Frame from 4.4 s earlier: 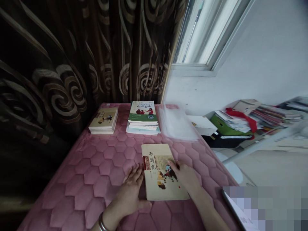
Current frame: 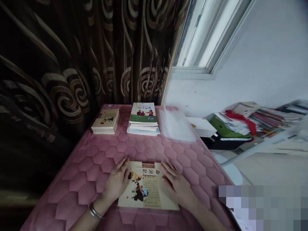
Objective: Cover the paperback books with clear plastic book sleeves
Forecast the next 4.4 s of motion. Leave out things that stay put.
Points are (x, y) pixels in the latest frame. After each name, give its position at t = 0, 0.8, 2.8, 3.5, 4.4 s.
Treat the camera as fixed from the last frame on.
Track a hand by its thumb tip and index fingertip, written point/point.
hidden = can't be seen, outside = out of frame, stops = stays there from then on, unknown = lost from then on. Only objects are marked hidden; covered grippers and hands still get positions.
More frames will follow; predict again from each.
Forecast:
beige illustrated paperback book: (147, 185) (149, 185) (147, 176) (147, 174) (148, 172)
clear plastic book sleeve: (147, 178) (149, 180) (147, 169) stops
left hand: (127, 169)/(129, 159) (127, 207)/(138, 185) (131, 142)/(129, 142) (132, 150)/(131, 146) (131, 148)/(129, 145)
right hand: (163, 178)/(159, 165) (165, 179)/(160, 169) (130, 170)/(128, 157) (131, 169)/(129, 156) unknown

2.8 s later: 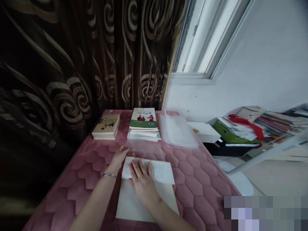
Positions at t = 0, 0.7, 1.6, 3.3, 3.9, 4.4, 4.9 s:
left hand: (131, 148)/(129, 148) (132, 156)/(131, 152) stops

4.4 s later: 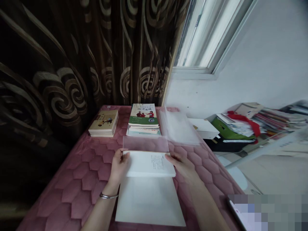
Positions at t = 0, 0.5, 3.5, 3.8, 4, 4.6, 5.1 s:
left hand: (130, 153)/(127, 151) (130, 153)/(128, 152) (130, 155)/(127, 151) (130, 154)/(127, 151) (130, 153)/(127, 151) (131, 154)/(130, 155) (131, 153)/(127, 158)
right hand: (165, 155)/(167, 160) (164, 153)/(165, 154) (165, 159)/(173, 168) (166, 159)/(173, 167) (166, 159)/(173, 168) (166, 156)/(167, 163) (167, 155)/(169, 164)

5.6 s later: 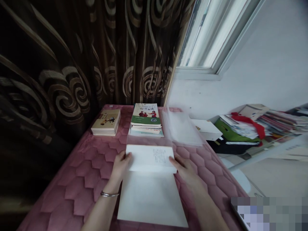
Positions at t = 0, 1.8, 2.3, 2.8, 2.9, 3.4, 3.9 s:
left hand: (133, 153)/(129, 158) (133, 152)/(131, 158) (134, 153)/(131, 158) (134, 154)/(133, 153) (135, 155)/(134, 153) (134, 153)/(133, 157) (133, 154)/(132, 156)

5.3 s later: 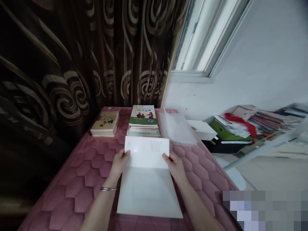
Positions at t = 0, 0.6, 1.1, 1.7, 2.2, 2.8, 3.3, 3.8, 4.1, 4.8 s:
clear plastic book sleeve: (148, 174) (148, 176) (147, 177) (146, 176) (146, 176) (146, 176) (147, 176) (147, 177) (146, 177) (145, 180)
left hand: (130, 151)/(130, 153) (129, 158)/(126, 147) (141, 163)/(143, 155) (137, 161)/(137, 153) (143, 153)/(143, 145) (143, 152)/(143, 144) (132, 151)/(129, 143) (131, 154)/(129, 144) (130, 156)/(129, 147) (128, 164)/(127, 158)
right hand: (163, 154)/(162, 158) (161, 154)/(160, 155) (161, 155)/(158, 153) (154, 162)/(153, 158) (153, 162)/(153, 158) (144, 149)/(149, 143) (150, 150)/(158, 143) (148, 150)/(152, 143) (133, 151)/(129, 148) (126, 150)/(132, 142)

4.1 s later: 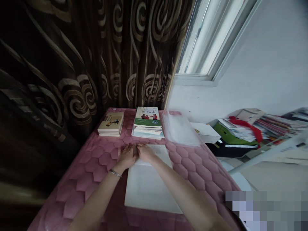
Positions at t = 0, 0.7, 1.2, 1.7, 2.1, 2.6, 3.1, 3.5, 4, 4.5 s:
left hand: (135, 155)/(134, 147) (134, 162)/(132, 157) (134, 162)/(132, 157) (133, 161)/(132, 157) (164, 162)/(161, 155) (168, 163)/(166, 158) (169, 163)/(167, 158) (143, 158)/(144, 155) (135, 153)/(136, 156) unknown
right hand: (138, 150)/(134, 148) (131, 150)/(136, 142) (131, 142)/(135, 140) (162, 158)/(158, 158) (165, 158)/(160, 159) (165, 152)/(167, 152) (163, 143)/(169, 145) (164, 144)/(169, 145) (166, 146)/(169, 152) (165, 151)/(165, 151)

